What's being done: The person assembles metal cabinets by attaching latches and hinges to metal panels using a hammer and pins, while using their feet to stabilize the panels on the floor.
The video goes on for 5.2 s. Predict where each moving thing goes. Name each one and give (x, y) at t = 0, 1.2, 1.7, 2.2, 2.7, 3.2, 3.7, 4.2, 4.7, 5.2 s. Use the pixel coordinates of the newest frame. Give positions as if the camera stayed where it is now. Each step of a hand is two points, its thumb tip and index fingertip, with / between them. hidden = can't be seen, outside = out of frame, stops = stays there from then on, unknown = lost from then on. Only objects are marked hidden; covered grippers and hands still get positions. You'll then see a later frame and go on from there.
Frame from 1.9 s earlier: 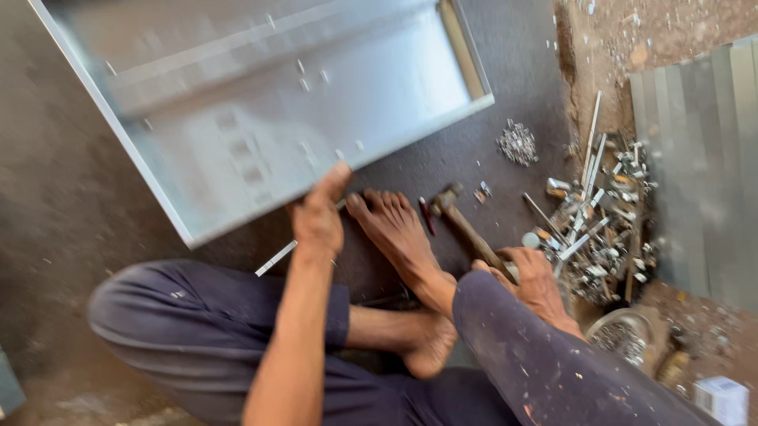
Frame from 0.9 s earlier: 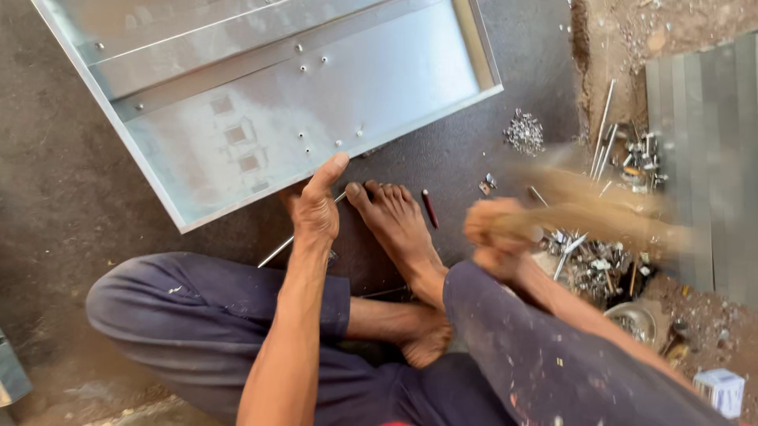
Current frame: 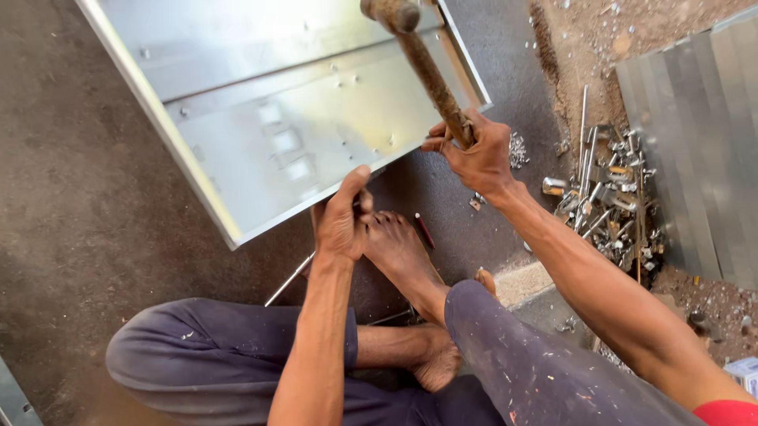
shallow sheet-metal door panel: (284, 71) (306, 65) (298, 65) (304, 37) (304, 37) (304, 37) (304, 37) (304, 37) (304, 37) (374, 27)
wooden-handled hammer: (429, 73) (632, 254) (441, 191) (484, 214) (484, 214) (484, 214) (484, 214) (484, 214) hidden hidden
small metal latch bracket: (477, 200) (477, 200) (477, 200) (461, 189) (445, 178) (437, 181) (431, 174) (432, 180) (436, 186) (396, 107)
left hand: (366, 173)/(355, 176) (343, 170)/(304, 144) (340, 175)/(293, 147) (481, 193)/(485, 193) (434, 197)/(427, 180) (428, 195)/(424, 191) (422, 190)/(420, 184) (419, 194)/(419, 187) (406, 174)/(400, 155) (351, 118)/(362, 68)
right hand: (429, 132)/(438, 130) (457, 227)/(449, 207) (453, 228)/(455, 217) (519, 202)/(522, 188) (502, 125)/(507, 113) (492, 150)/(488, 145) (458, 182)/(456, 179) (444, 190)/(439, 180) (442, 188)/(430, 172) (402, 121)/(394, 102)

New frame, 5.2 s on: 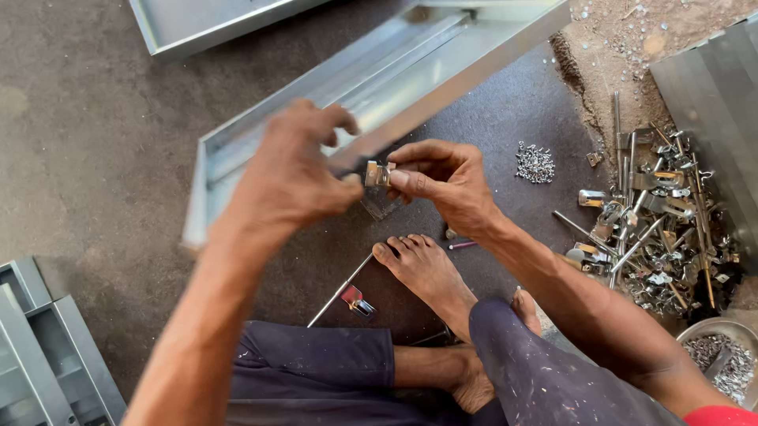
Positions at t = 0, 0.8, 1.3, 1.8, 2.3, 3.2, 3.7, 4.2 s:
shallow sheet-metal door panel: (367, 101) (283, 57) (292, 71) (368, 127) (365, 142) (368, 145) (361, 140) (361, 142)
wooden-handled hammer: hidden hidden hidden hidden hidden (506, 258) (440, 212) (442, 223)
small metal latch bracket: (378, 175) (277, 42) (298, 84) hidden hidden hidden hidden hidden
left hand: (351, 180)/(358, 138) (259, 35)/outside (281, 74)/(268, 15) (390, 229)/(386, 217) (401, 239)/(393, 220) (399, 241)/(394, 227) (392, 231)/(396, 218) (393, 235)/(364, 219)
right hand: (398, 176)/(391, 158) (283, 55)/(282, 37) (314, 96)/(313, 72) (406, 170)/(410, 173) (454, 204)/(461, 192) (537, 311)/(537, 281) (477, 254)/(474, 248) (483, 257)/(501, 265)

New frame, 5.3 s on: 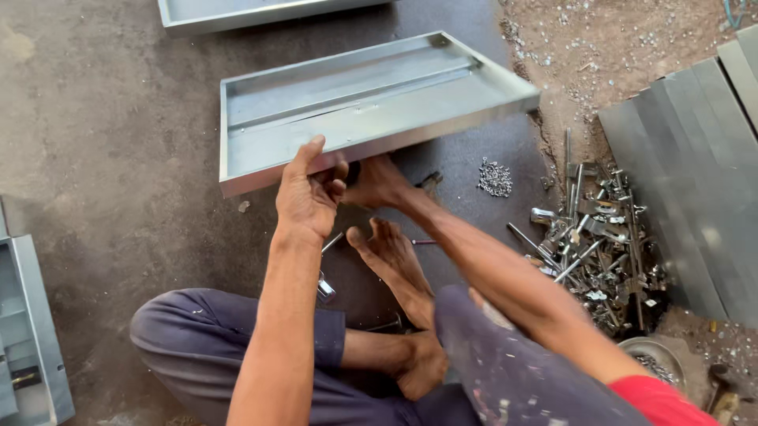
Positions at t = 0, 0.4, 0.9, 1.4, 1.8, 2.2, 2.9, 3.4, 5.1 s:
shallow sheet-metal door panel: (361, 106) (370, 116) (367, 112) (367, 114) (372, 110) (369, 109) (376, 108) (363, 119) (362, 163)
wooden-handled hammer: (436, 195) (441, 205) (446, 215) (419, 202) (431, 173) (605, 216) (446, 216) hidden (509, 267)
sliding bolt rod with hasp: (326, 260) (326, 260) (326, 260) (326, 260) (326, 260) (326, 260) (326, 260) (326, 260) (278, 237)
rectangular steel anvil block: (353, 178) (349, 195) (349, 195) (349, 195) (349, 195) (349, 195) (349, 195) hidden hidden
left hand: (318, 142)/(320, 148) (350, 184)/(353, 188) (287, 141)/(271, 165) (307, 164)/(284, 158) (309, 161)/(281, 155) (306, 163)/(281, 155) (359, 164)/(348, 152) (272, 124)/(286, 139) (300, 224)/(302, 224)
right hand: (319, 189)/(316, 149) (391, 183)/(390, 165) (464, 240)/(480, 222) (445, 236)/(442, 242) (459, 218)/(459, 231) (353, 222)/(356, 208) (456, 237)/(466, 222) (432, 209)/(419, 201) (456, 255)/(454, 261)

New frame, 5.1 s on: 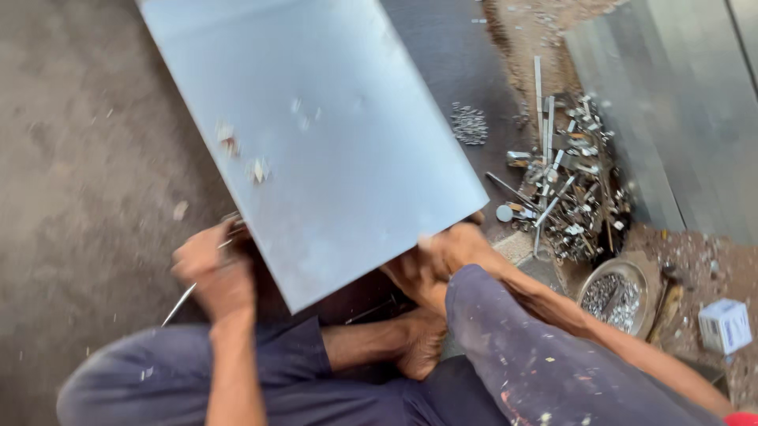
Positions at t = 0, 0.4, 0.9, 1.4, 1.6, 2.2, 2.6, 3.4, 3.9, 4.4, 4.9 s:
shallow sheet-metal door panel: (310, 124) (310, 124) (310, 124) (310, 124) (310, 124) (310, 124) (310, 124) (310, 124) (263, 132) (453, 37) (294, 134)
sliding bolt rod with hasp: (204, 272) (191, 247) (238, 147) (254, 115) (231, 107) (210, 122) (202, 130) (204, 134) (201, 117) (295, 161) (391, 205)
left hand: (227, 231)/(229, 231) (231, 222)/(222, 213) (276, 156)/(284, 137) (322, 108)/(321, 104) (267, 111)/(268, 107) (257, 127)/(248, 119) (248, 131)/(248, 116) (254, 129)/(258, 120) (221, 199)/(188, 143) (445, 188)/(517, 78) (330, 264)/(336, 265)
right hand: (426, 235)/(423, 238) (462, 108)/(467, 98) (430, 109)/(425, 99) (436, 102)/(439, 100) (442, 83)/(440, 84) (252, 107)/(254, 103) (262, 102)/(256, 96) (264, 128)/(270, 106) (271, 114)/(264, 93) (438, 138)/(421, 102) (392, 153)/(346, 133)

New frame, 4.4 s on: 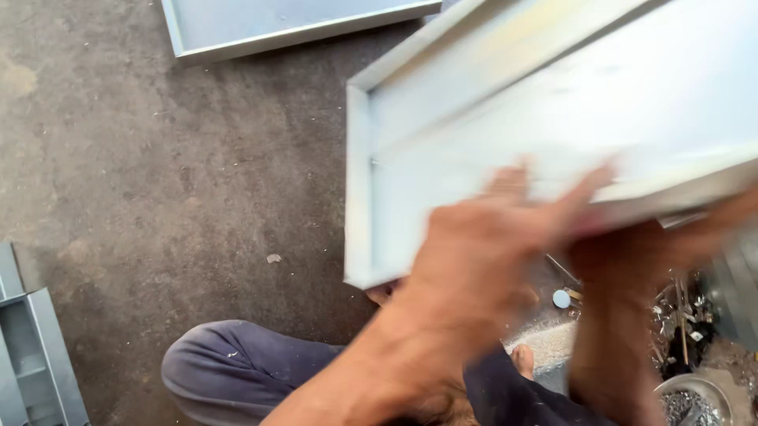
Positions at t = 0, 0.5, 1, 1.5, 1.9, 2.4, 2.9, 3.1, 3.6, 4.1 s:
shallow sheet-metal door panel: (545, 112) (387, 172) (376, 158) (329, 108) (333, 161) (330, 173) (339, 176) (339, 175) (340, 170) (352, 169)
wooden-handled hammer: (523, 252) (523, 252) (523, 252) (523, 252) (500, 238) (511, 243) (454, 212) (443, 203) (483, 258) (508, 191)
sliding bolt rod with hasp: (397, 198) (465, 246) (439, 231) (378, 180) (424, 266) stops
left hand: (519, 239)/(598, 160) (398, 288)/(403, 291) (349, 203)/(368, 184) (288, 138)/(314, 116) (341, 213)/(361, 201) (350, 212)/(369, 201) (356, 211)/(376, 201) (357, 211)/(377, 201) (357, 211)/(378, 201) (367, 218)/(388, 210)
right hand: (519, 196)/(507, 163) (473, 202)/(434, 178) (458, 195)/(425, 189) (369, 158)/(390, 145) (485, 242)/(507, 221) (495, 263)/(506, 245) (389, 276)/(389, 260) (390, 276)/(389, 259) (388, 277)/(389, 262) (501, 250)/(507, 259)

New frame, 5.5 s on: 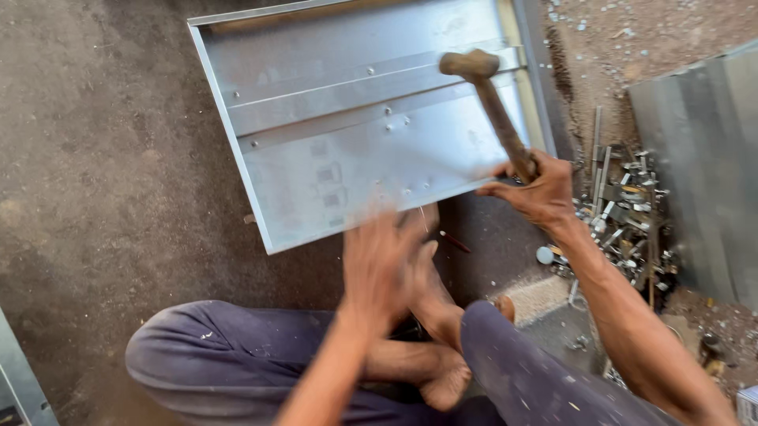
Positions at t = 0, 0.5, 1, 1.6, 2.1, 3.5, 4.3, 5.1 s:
shallow sheet-metal door panel: (377, 118) (411, 140) (416, 152) (415, 144) (422, 145) (422, 175) (428, 316) (428, 316)
wooden-handled hammer: (500, 122) (440, 192) (464, 226) (452, 185) (454, 171) (541, 239) (486, 267) (551, 412)
left hand: (418, 235)/(413, 185) (379, 222)/(420, 171) (382, 216)/(421, 172) (382, 214)/(424, 170) (384, 216)/(427, 171) (387, 231)/(396, 215) (265, 406)/(254, 393) (252, 280)/(239, 282)
right hand: (483, 191)/(505, 176) (460, 237)/(460, 241) (493, 315)/(486, 272) (471, 237)/(477, 254) (475, 225)/(482, 245) (507, 277)/(509, 275) (516, 300)/(507, 293) outside/(723, 320)

